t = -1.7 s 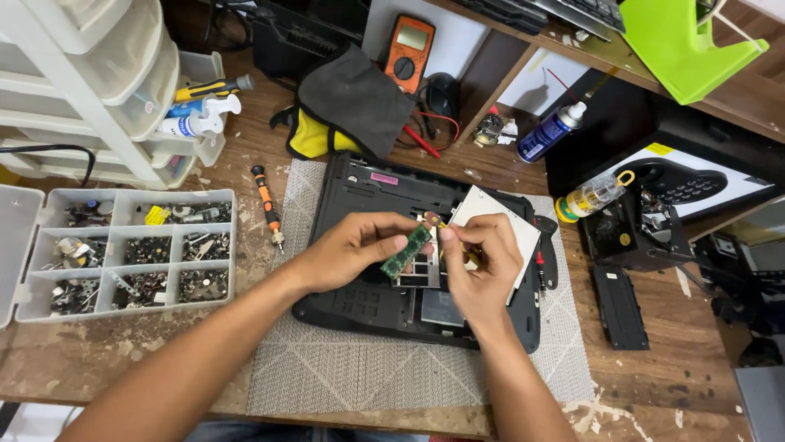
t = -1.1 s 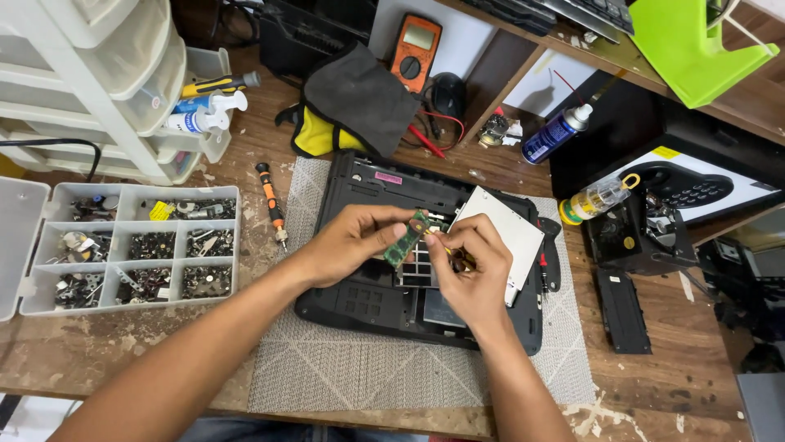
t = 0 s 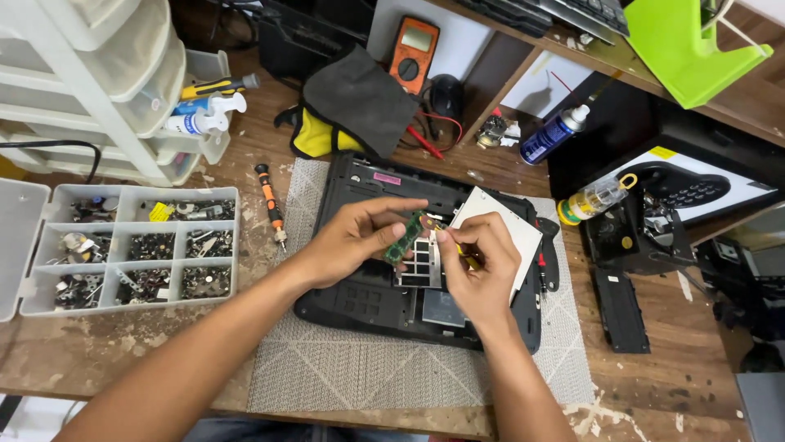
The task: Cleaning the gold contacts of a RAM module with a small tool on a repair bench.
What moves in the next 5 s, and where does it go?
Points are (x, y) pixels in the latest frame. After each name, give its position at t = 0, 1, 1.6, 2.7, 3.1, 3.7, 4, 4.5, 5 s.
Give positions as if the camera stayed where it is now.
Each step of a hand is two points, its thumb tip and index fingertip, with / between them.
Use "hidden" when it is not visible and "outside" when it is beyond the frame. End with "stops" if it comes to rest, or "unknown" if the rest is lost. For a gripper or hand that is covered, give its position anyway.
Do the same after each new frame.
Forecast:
green RAM module: (404, 239) (410, 252) (412, 228) (398, 225) (409, 239) (404, 240) (411, 262) (405, 242) (409, 261)
small yellow-handled brush: (460, 247) (445, 254) (432, 268) (452, 267) (432, 269) (443, 263) stops
left hand: (405, 226)/(422, 202) (407, 283)/(418, 212) (411, 269)/(411, 198) (402, 262)/(403, 186) (408, 287)/(415, 208) (405, 280)/(414, 202) (408, 300)/(423, 222) (403, 282)/(417, 207) (404, 296)/(421, 218)
right hand: (444, 228)/(449, 238) (424, 235)/(431, 246) (415, 251)/(423, 261) (432, 246)/(441, 257) (414, 250)/(424, 259) (421, 245)/(434, 256) (430, 238)/(437, 250) (432, 239)/(445, 252) (426, 239)/(438, 254)

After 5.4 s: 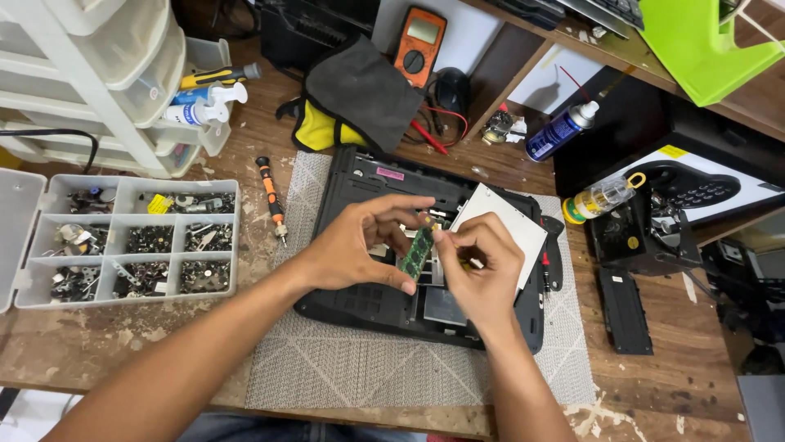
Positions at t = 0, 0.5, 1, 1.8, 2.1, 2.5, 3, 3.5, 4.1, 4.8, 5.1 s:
green RAM module: (416, 254) (410, 229) (408, 230) (408, 229) (406, 224) (407, 227) (412, 230) (408, 229) (408, 228) (391, 221) (392, 221)
small yellow-handled brush: (457, 250) (462, 244) (447, 263) (456, 273) (446, 277) (445, 273) (454, 265) (448, 267) stops
left hand: (413, 298)/(428, 203) (408, 263)/(412, 182) (409, 271)/(418, 190) (398, 254)/(420, 196) (400, 248)/(418, 192) (402, 247)/(421, 196) (400, 246)/(425, 204) (392, 239)/(422, 207) (383, 222)/(425, 205) (370, 188)/(422, 210) (371, 189)/(424, 215)
right hand: (438, 230)/(450, 245) (443, 227)/(458, 244) (426, 242)/(441, 258) (434, 260)/(449, 269) (421, 261)/(436, 269) (421, 262)/(436, 269) (434, 251)/(445, 262) (423, 255)/(437, 266) (429, 251)/(439, 261) (427, 248)/(435, 256) (421, 249)/(432, 257)

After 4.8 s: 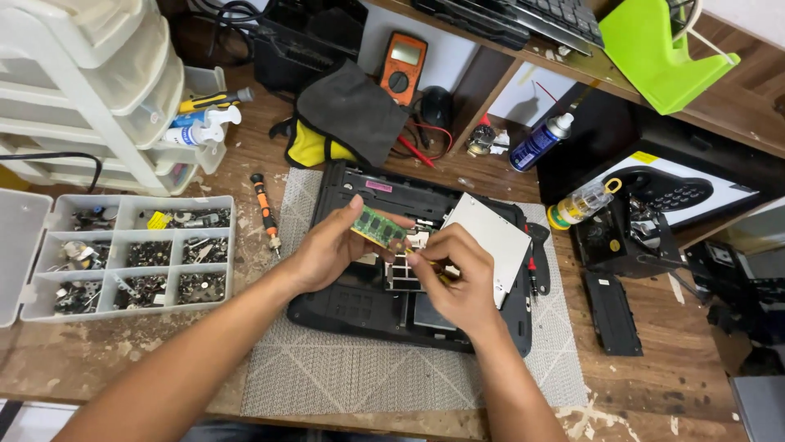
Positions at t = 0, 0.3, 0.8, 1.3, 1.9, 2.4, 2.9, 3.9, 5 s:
small yellow-handled brush: (432, 268) (430, 270) (422, 270) (423, 267) (425, 260) (431, 258) (424, 265) (423, 262) (414, 258)
right hand: (411, 253)/(419, 260) (406, 254)/(417, 262) (399, 262)/(412, 270) (405, 258)/(416, 265) (408, 249)/(422, 260) (412, 253)/(430, 259) (408, 260)/(421, 269) (406, 253)/(415, 262) (398, 249)/(400, 247)

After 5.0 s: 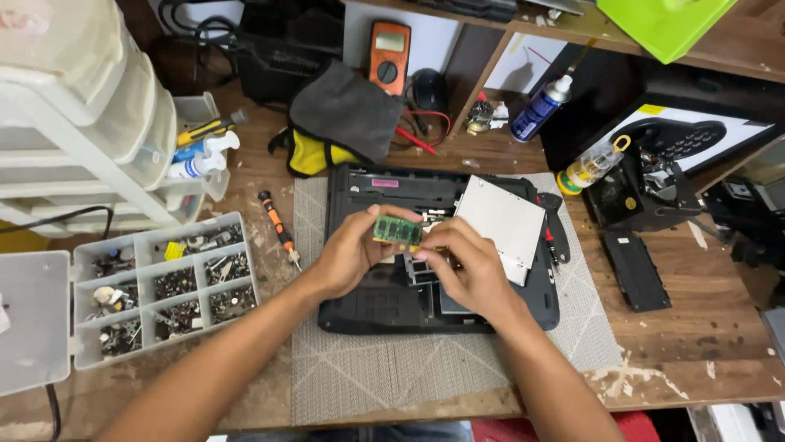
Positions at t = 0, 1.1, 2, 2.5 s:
small yellow-handled brush: (434, 255) (430, 261) (435, 255) (441, 234)
right hand: (417, 249)/(419, 247) (414, 253)/(413, 252) (416, 249)/(418, 247) (434, 231)/(429, 226)

